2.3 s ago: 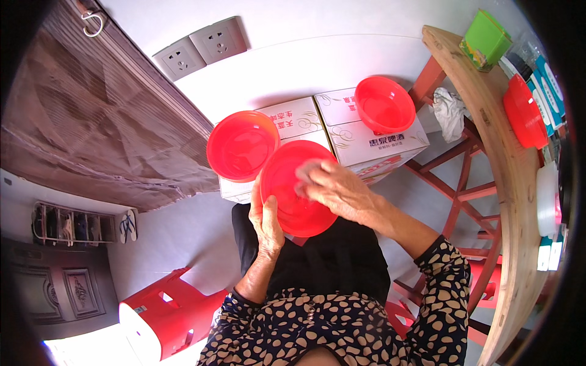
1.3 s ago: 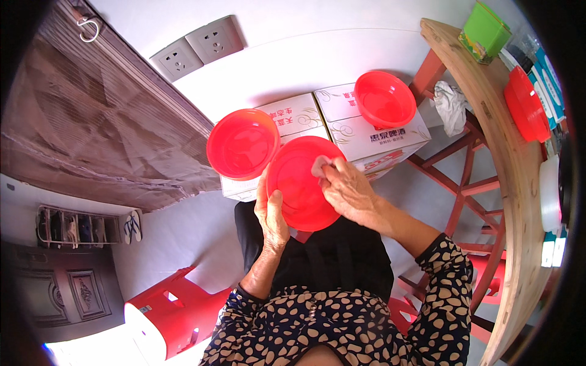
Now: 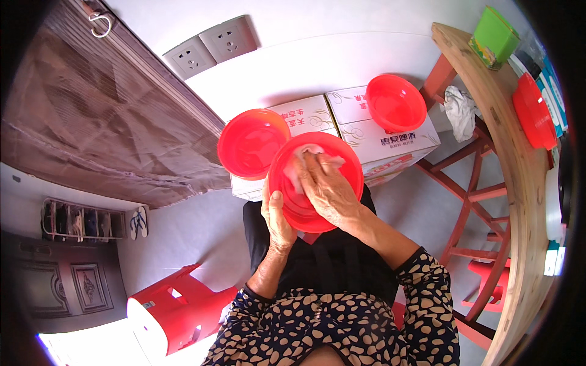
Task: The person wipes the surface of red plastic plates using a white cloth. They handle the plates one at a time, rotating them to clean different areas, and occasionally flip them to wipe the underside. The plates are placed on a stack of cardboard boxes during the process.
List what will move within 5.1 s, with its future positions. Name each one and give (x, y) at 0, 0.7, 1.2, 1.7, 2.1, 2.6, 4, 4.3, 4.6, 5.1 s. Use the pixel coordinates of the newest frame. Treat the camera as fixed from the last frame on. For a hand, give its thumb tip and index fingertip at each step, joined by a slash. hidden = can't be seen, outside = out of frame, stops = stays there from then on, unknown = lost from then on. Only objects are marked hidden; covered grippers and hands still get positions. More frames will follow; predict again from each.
red plastic plate: (316, 182) (322, 184) (320, 186) (318, 185) (308, 184) (307, 177) (331, 191) (334, 200) (325, 191) (327, 190)
white cloth: (305, 165) (295, 179) (300, 200) (326, 180) (303, 207) (306, 200) (350, 160) (321, 156) (340, 154) (298, 163)
left hand: (273, 190)/(276, 169) (272, 193)/(284, 174) (270, 194)/(289, 183) (269, 194)/(279, 174) (260, 195)/(268, 174) (296, 218)/(296, 191) (304, 207)/(300, 181) (302, 210)/(303, 182) (297, 208)/(296, 181) (288, 201)/(297, 182)
right hand: (309, 183)/(297, 158) (300, 189)/(292, 172) (304, 219)/(295, 212) (324, 190)/(325, 174) (299, 244)/(293, 217) (302, 220)/(297, 209) (353, 182)/(353, 174) (329, 179)/(329, 174) (341, 170)/(339, 163) (306, 167)/(303, 150)

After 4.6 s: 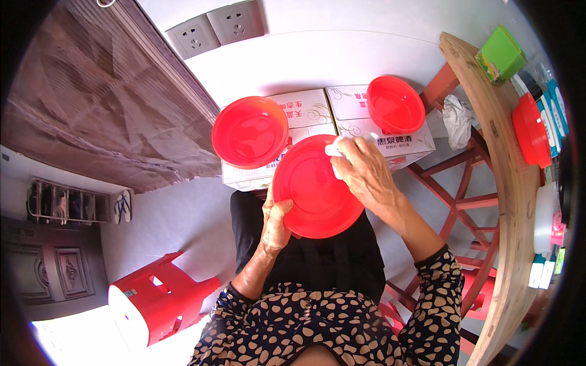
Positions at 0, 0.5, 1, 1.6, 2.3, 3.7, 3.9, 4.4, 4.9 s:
red plastic plate: (319, 186) (321, 185) (323, 182) (314, 185) (317, 185) (315, 190) (310, 186) (300, 180) (307, 185)
white cloth: (337, 149) (294, 155) (299, 162) (286, 211) (286, 217) (294, 174) (321, 169) (301, 216) (336, 171)
left hand: (289, 201)/(289, 174) (281, 194)/(290, 175) (268, 195)/(288, 174) (254, 196)/(287, 181) (252, 195)/(290, 186) (272, 197)/(278, 177) (275, 193)/(271, 169) (262, 192)/(257, 166) (276, 195)/(267, 166)
right hand: (337, 165)/(335, 158) (301, 160)/(300, 142) (303, 165)/(307, 139) (289, 218)/(283, 205) (283, 218)/(283, 211) (293, 188)/(288, 173) (318, 180)/(319, 172) (298, 231)/(295, 219) (333, 192)/(334, 187)

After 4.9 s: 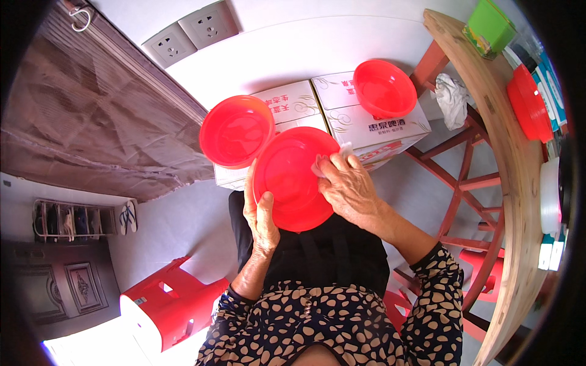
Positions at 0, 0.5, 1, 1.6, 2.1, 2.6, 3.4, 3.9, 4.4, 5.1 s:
red plastic plate: (298, 179) (298, 182) (294, 166) (327, 162) (318, 163) (315, 179) (317, 196) (303, 187) (301, 179) (313, 200)
white cloth: (328, 162) (314, 208) (345, 191) (376, 147) (331, 190) (330, 137) (325, 160) (308, 179) (290, 194) (326, 165)
left hand: (266, 192)/(256, 164) (261, 193)/(257, 167) (276, 192)/(276, 173) (306, 201)/(260, 179) (326, 211)/(326, 198) (322, 224)/(325, 209) (322, 239)/(324, 220) (322, 229)/(317, 217) (313, 225)/(307, 209) (323, 241)/(319, 223)
right hand: (327, 184)/(327, 179) (315, 225)/(316, 214) (330, 200)/(341, 180) (368, 152)/(369, 134) (315, 201)/(320, 179) (319, 146)/(318, 133) (318, 169)/(318, 160) (298, 177)/(301, 171) (286, 199)/(282, 185) (318, 176)/(315, 166)

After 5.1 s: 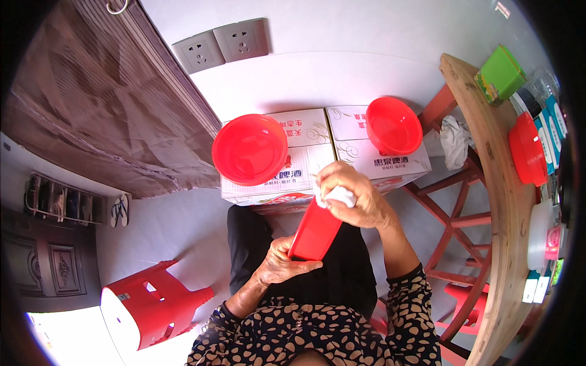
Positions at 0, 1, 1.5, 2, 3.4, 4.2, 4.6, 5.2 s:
red plastic plate: (317, 225) (300, 216) (305, 216) (296, 202) (307, 199) (321, 199) (313, 202) (309, 193)
white cloth: (336, 195) (312, 200) (336, 184) (341, 206) (349, 198) (300, 218) (313, 205) (335, 214)
left hand: (321, 264)/(319, 247) (315, 256)/(309, 238) (311, 264)/(303, 235) (294, 246)/(280, 205) (268, 212)/(286, 197) (281, 211)/(304, 203) (262, 203)/(295, 189) (284, 202)/(301, 191)
right hand: (327, 204)/(326, 195) (305, 211)/(308, 192) (338, 176)/(322, 171) (343, 204)/(338, 182) (349, 194)/(337, 190) (295, 232)/(294, 212) (306, 219)/(308, 192) (323, 225)/(340, 201)

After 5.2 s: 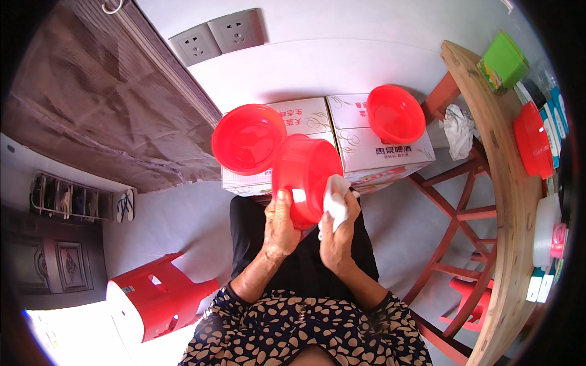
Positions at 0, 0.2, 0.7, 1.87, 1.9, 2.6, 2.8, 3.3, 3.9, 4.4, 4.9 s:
red plastic plate: (307, 181) (315, 181) (328, 194) (254, 131) (251, 128) (255, 140) (248, 138) stops
white cloth: (334, 203) (327, 204) (367, 134) (354, 143) stops
red plastic plate: (396, 113) (396, 113) (396, 113) (396, 113) (396, 113) (396, 113) (396, 113) (396, 113) (391, 120) (392, 125) (393, 128)
left hand: (281, 191)/(299, 179) (297, 198)/(314, 191) (339, 244)/(342, 226) (217, 150)/(218, 166) (213, 145)/(215, 160) (224, 148)/(214, 147) (214, 148)/(200, 145) (338, 143)/(335, 124) (368, 120)/(358, 116) (366, 123)/(359, 122) (364, 122)/(359, 123)
right hand: (321, 214)/(338, 189) (314, 218)/(327, 189) (359, 137)/(362, 127) (300, 122)/(302, 94) (295, 118)/(297, 91) (287, 130)/(289, 110) (287, 134)/(292, 117) (422, 125)/(424, 123) (418, 125)/(421, 127) stops

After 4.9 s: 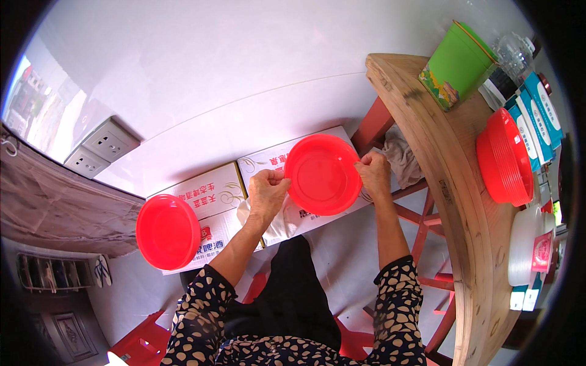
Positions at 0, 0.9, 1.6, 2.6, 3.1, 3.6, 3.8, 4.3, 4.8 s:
white cloth: (269, 220) (269, 220) (263, 214) (231, 264) (215, 278) (211, 254) (215, 284) (219, 254) (223, 299)
red plastic plate: (323, 174) (313, 173) (192, 256) (213, 276) (221, 272) (227, 274) (226, 278) (228, 276) (231, 279)
left hand: (286, 180)/(282, 179) (275, 179)/(270, 170) (179, 279)/(169, 264) (194, 284)/(184, 262) (197, 284)/(199, 265) (196, 284)/(201, 261) (189, 288)/(205, 267) (190, 288)/(201, 263) (187, 286)/(205, 270)
right hand: (356, 163)/(361, 163) (356, 156)/(352, 155) (273, 217)/(268, 206) (245, 265)/(240, 259) (231, 294)/(222, 286) (231, 269)/(214, 254) (225, 300)/(219, 291) (228, 252)/(224, 237) (232, 311)/(227, 306)

